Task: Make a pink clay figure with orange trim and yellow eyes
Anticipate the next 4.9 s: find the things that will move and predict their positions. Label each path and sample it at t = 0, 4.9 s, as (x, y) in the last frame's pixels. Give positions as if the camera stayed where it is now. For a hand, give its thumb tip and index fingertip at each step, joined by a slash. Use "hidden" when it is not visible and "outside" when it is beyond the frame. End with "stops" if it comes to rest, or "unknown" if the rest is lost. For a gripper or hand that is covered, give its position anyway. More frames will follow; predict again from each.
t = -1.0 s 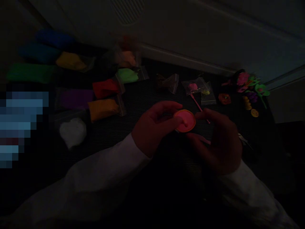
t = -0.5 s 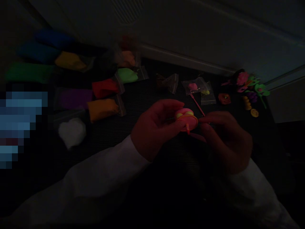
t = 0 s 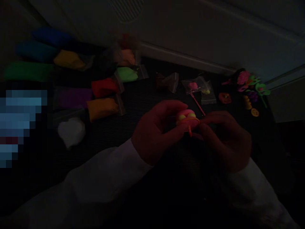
pink clay figure with orange trim and yellow balls: (187, 120) (186, 132)
left hand: (192, 128)/(189, 110) (189, 122)/(196, 119)

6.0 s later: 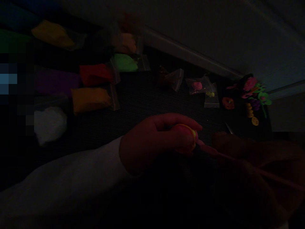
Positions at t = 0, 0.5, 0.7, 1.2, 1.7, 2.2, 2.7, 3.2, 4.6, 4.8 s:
pink clay figure with orange trim and yellow balls: (185, 138) (185, 139) (185, 139) (185, 139) (184, 138) (190, 144) (191, 144) (192, 144) (192, 149) (193, 151)
pink plastic sculpting tool: (253, 167) (251, 169) (250, 170) (249, 170) (251, 166) (251, 159) (251, 157) (252, 159) (251, 153) (251, 153)
left hand: (197, 132)/(203, 129) (200, 144)/(202, 130) (200, 145)/(203, 130) (201, 146)/(203, 132) (198, 145)/(202, 129) (204, 150)/(210, 135) (205, 151)/(211, 137) (204, 150)/(213, 135) (211, 160)/(217, 143) (211, 163)/(216, 145)
right hand: (244, 166)/(260, 170) (242, 168)/(257, 169) (236, 166)/(254, 167) (233, 165)/(252, 169) (261, 164)/(281, 172) (246, 161)/(255, 164) (240, 159)/(250, 159) (240, 159)/(252, 159) (241, 153)/(250, 155) (241, 152)/(252, 156)

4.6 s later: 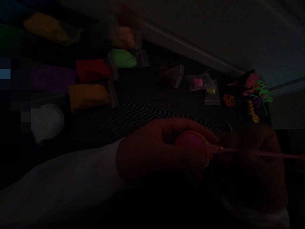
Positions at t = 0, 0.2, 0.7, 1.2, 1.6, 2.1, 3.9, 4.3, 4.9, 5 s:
pink clay figure with orange trim and yellow balls: (193, 148) (194, 150) (195, 152) (197, 155) (195, 152) (195, 154) (184, 131) (181, 125) (191, 121) (192, 118)
pink plastic sculpting tool: (255, 152) (255, 152) (254, 151) (256, 150) (247, 148) (245, 148) (246, 143) (248, 140) (251, 135) (251, 132)
left hand: (214, 159)/(219, 141) (213, 163)/(218, 143) (214, 165)/(220, 145) (213, 174)/(221, 143) (214, 172)/(222, 144) (216, 172)/(223, 142) (194, 123)/(192, 114) (181, 114)/(185, 109) (183, 124)/(190, 111) (185, 119)/(194, 109)
right hand: (245, 152)/(254, 154) (244, 151)/(255, 155) (245, 149)/(253, 152) (253, 149)/(256, 152) (245, 146)/(249, 149) (246, 149)/(248, 149) (242, 140)/(242, 137) unknown

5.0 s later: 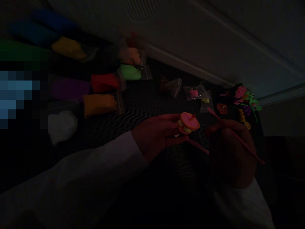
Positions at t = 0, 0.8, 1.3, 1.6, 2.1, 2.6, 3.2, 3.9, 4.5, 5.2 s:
pink clay figure with orange trim and yellow balls: (188, 123) (193, 125) (189, 127) (191, 129) (190, 131) (191, 133) (190, 131) stops
pink plastic sculpting tool: (235, 135) (220, 132) (221, 135) (226, 142) (218, 143) (219, 144) (221, 141) (222, 144) (221, 143) (219, 144)
left hand: (182, 124)/(189, 116) (181, 123)/(190, 116) (184, 123)/(189, 117) (192, 133)/(190, 119) (197, 138)/(193, 122) (196, 140)/(193, 123) (196, 140)/(191, 122) (186, 144)/(195, 121) stops
right hand: (225, 132)/(224, 124) (200, 139)/(209, 121) (200, 142)/(210, 122) (199, 146)/(214, 127) (196, 145)/(205, 132) (197, 146)/(205, 133) (198, 147)/(210, 132) (199, 145)/(209, 134) stops

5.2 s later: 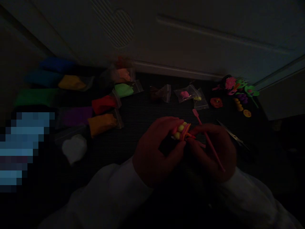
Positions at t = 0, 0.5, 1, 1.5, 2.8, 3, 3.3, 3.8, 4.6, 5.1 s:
pink clay figure with orange trim and yellow balls: (182, 132) (183, 131) (182, 132) (182, 134) (178, 141) (177, 143) (176, 141) (188, 121) (184, 126) (184, 127)
pink plastic sculpting tool: (208, 139) (218, 134) (209, 132) (204, 134) (198, 139) (197, 140) (196, 139) (204, 122) (203, 123) (204, 125)
left hand: (180, 146)/(184, 123) (176, 127)/(179, 120) (174, 126)/(177, 122) (173, 125)/(177, 123) (174, 127)/(177, 125) (174, 128)/(177, 126) (175, 127)/(177, 125) (165, 119)/(160, 106) (180, 134)/(175, 112) (180, 135)/(176, 113)
right hand: (191, 143)/(195, 132) (199, 143)/(206, 123) (190, 145)/(198, 121) (184, 151)/(193, 124) (180, 156)/(186, 130) (180, 157)/(184, 131) (180, 155)/(184, 130) (187, 132)/(197, 113) (186, 136)/(193, 115) (188, 138)/(193, 116)

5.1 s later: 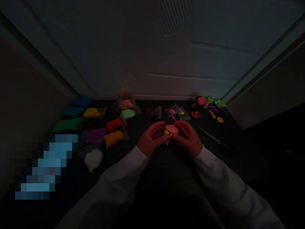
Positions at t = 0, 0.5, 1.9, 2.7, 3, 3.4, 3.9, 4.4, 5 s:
pink clay figure with orange trim and yellow balls: (171, 131) (179, 118) (177, 104) (176, 102) (177, 101) (178, 102) (180, 102) (181, 102) (182, 101)
pink plastic sculpting tool: (182, 128) (190, 113) (193, 90) stops
left hand: (168, 136)/(165, 123) (172, 130)/(164, 102) (175, 112)/(177, 97) (175, 111)/(177, 95) (174, 109)/(176, 94) (175, 112)/(176, 92) (168, 109)/(175, 98) (170, 108)/(176, 102) (172, 105)/(178, 102)
right hand: (173, 136)/(176, 124) (187, 122)/(182, 107) (185, 102)/(177, 83) (182, 104)/(177, 81) (182, 104)/(178, 81) (184, 104)/(179, 82) stops

